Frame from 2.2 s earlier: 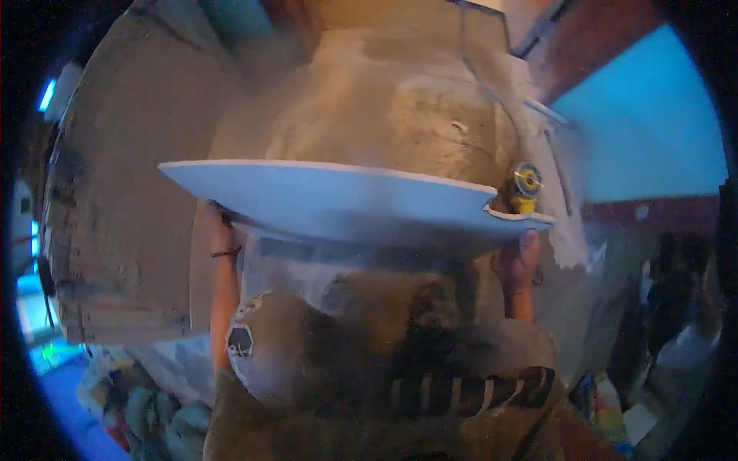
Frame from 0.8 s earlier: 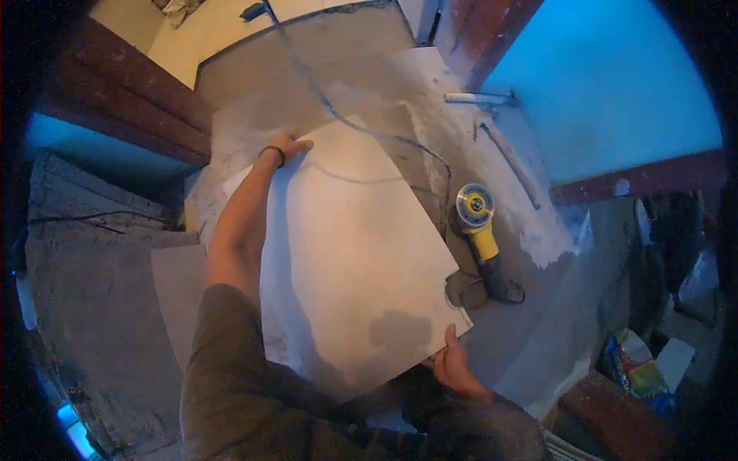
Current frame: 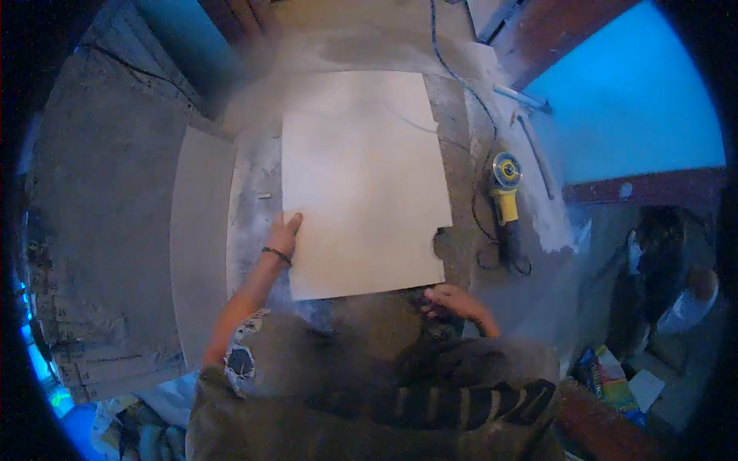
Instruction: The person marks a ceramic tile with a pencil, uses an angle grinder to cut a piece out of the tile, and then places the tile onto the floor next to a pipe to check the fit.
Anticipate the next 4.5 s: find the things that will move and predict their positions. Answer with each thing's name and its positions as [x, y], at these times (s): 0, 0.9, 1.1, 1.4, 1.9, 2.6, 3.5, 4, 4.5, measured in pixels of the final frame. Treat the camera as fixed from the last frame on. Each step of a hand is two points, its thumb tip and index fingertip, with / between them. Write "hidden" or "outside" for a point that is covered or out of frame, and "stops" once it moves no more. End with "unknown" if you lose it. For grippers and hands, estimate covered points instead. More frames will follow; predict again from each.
large white notched ceramic tile: [363, 184] [333, 175] [336, 179] [328, 181] [338, 180] [346, 184] [317, 190] stops
yellow angle grinder: [506, 205] [498, 196] [499, 202] [501, 178] [501, 178] [494, 208] [457, 282] [408, 224] [391, 257]
small white tile offcut: hidden hidden hidden hidden [443, 126] hidden [430, 178] stops
left hand: [294, 218]/[290, 220] [264, 203]/[258, 207] [268, 211]/[258, 221] [253, 213]/[252, 224] [254, 191]/[259, 204] [280, 210]/[276, 218] [450, 290]/[452, 263] [443, 204]/[445, 180] [411, 246]/[410, 234]
right hand: [430, 289]/[424, 292] [487, 222]/[510, 204] [486, 224]/[511, 207] [464, 201]/[479, 190] [438, 135]/[440, 127] [490, 234]/[513, 218] [471, 295]/[497, 272] [455, 243]/[424, 241] [383, 273]/[405, 247]

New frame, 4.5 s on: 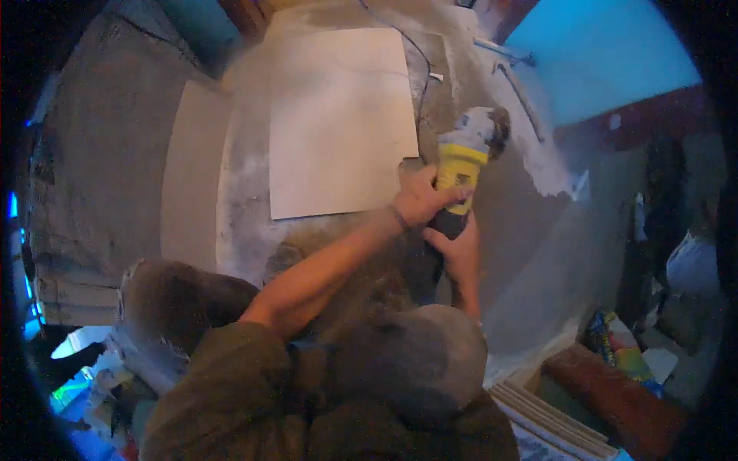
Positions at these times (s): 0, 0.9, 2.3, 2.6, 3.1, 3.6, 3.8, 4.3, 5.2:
yellow angle grinder: [459, 179] [463, 223] [530, 240] [433, 213] [390, 213] stops
black power cord: [424, 63] [424, 63] [434, 166] [261, 185] [328, 138] stops
left hand: [466, 192]/[460, 182] [482, 240]/[475, 208] [416, 162]/[421, 160] [290, 190]/[283, 180] [358, 201]/[357, 204] [371, 208]/[367, 209] stops
right hand: [426, 228]/[453, 199] [423, 277]/[461, 246] [482, 276]/[503, 262] [411, 262]/[437, 238] [365, 260]/[388, 237] [370, 261]/[393, 239] stops

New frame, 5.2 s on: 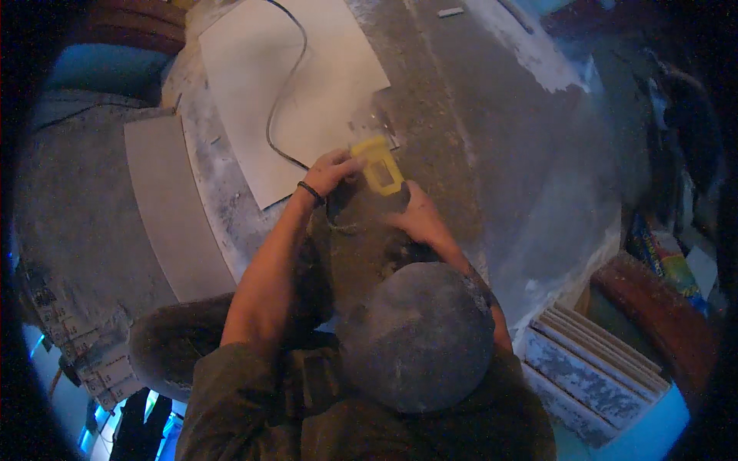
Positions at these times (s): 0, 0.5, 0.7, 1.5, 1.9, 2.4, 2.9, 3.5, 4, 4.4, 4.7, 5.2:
yellow angle grinder: [378, 166] [384, 173] [378, 166] [378, 170] [378, 166] [387, 184] [384, 183] [377, 165] [384, 174] [385, 184] [379, 168] [379, 166]
left hand: [362, 160]/[360, 167] [366, 168]/[363, 173] [361, 161]/[360, 165] [361, 164]/[358, 168] [361, 162]/[360, 166] [372, 179]/[371, 178] [366, 178]/[366, 177] [361, 159]/[361, 162] [367, 171]/[363, 171] [370, 179]/[367, 181] [363, 162]/[362, 165] [369, 155]/[358, 164]
right hand: [384, 217]/[398, 183] [385, 224]/[397, 188] [381, 218]/[394, 184] [381, 221]/[395, 187] [382, 218]/[395, 182] [391, 236]/[401, 203] [387, 236]/[400, 199] [381, 216]/[394, 184] [384, 227]/[397, 190] [387, 233]/[399, 199] [381, 222]/[393, 185] [383, 215]/[394, 184]

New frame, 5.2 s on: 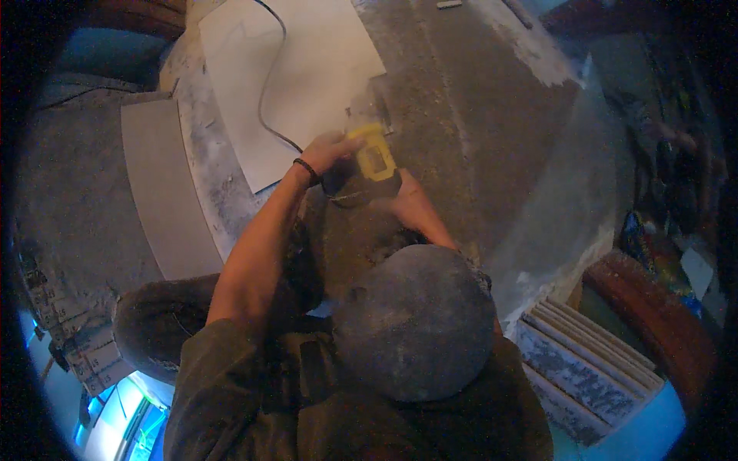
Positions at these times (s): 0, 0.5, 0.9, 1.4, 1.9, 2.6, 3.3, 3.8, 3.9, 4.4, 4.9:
yellow angle grinder: [372, 152] [376, 165] [378, 171] [371, 154] [376, 165] [373, 158] [379, 163] [378, 168] [375, 166] [378, 164] [340, 129]
left hand: [362, 140]/[351, 150] [363, 157]/[357, 161] [363, 162]/[355, 167] [358, 146]/[348, 153] [363, 158]/[355, 161] [360, 151]/[351, 157] [367, 158]/[358, 160] [358, 163]/[354, 163] [364, 159]/[362, 158] [363, 158]/[359, 158] [299, 142]/[311, 134]
right hand: [375, 202]/[387, 171] [377, 220]/[388, 179] [379, 224]/[391, 183] [374, 205]/[385, 173] [378, 216]/[390, 182] [377, 209]/[390, 177] unknown

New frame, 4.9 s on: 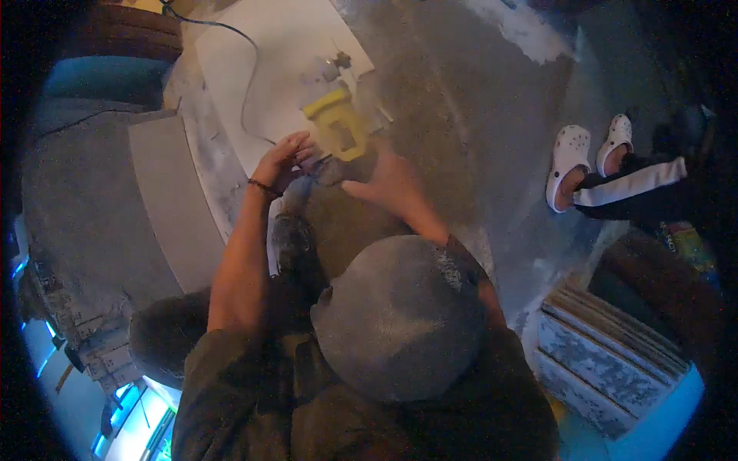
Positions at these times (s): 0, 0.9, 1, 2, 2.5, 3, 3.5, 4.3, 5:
large white notched ceramic tile: [277, 75] [277, 75] [277, 75] [277, 75] [277, 75] [277, 75] [277, 75] [297, 78] [298, 71]
yellow angle grinder: [337, 124] [330, 117] [330, 117] [197, 156] [203, 186] [214, 186] [209, 190] [205, 187] [205, 187]
thin white tile sliver: [385, 114] [385, 114] [385, 114] [385, 114] [385, 114] [379, 118] [420, 131] hidden hidden
left hand: [298, 140]/[311, 133] [337, 135]/[349, 119] [338, 136]/[351, 121] [228, 150]/[241, 144] [221, 194]/[230, 190] [233, 194]/[229, 198] [232, 202]/[221, 206] [260, 197]/[240, 192] [262, 176]/[257, 183]
right hand: [348, 185]/[368, 142] [344, 175]/[365, 134] [346, 175]/[366, 135] [230, 180]/[233, 158] [246, 230]/[247, 207] [375, 118]/[366, 110] [419, 130]/[424, 120] [397, 139]/[408, 118] [396, 105]/[402, 106]

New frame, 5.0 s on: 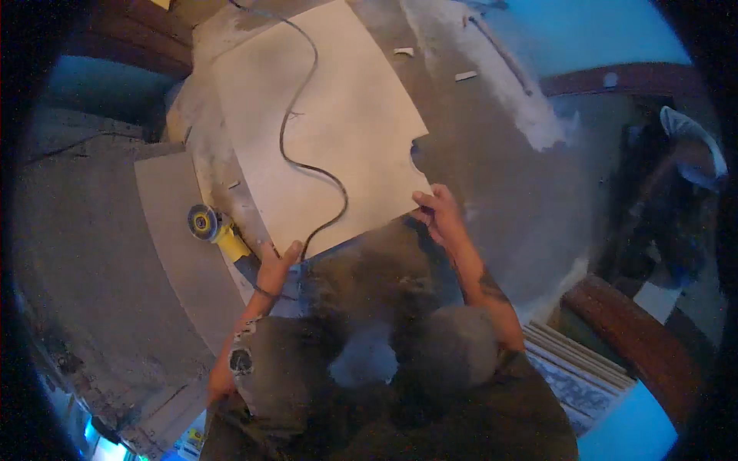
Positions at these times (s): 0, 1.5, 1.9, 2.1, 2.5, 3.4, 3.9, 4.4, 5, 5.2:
large white notched ceramic tile: [323, 133] hidden hidden hidden hidden hidden outside outside stops
right hand: [417, 191]/[420, 189] outside outside unknown

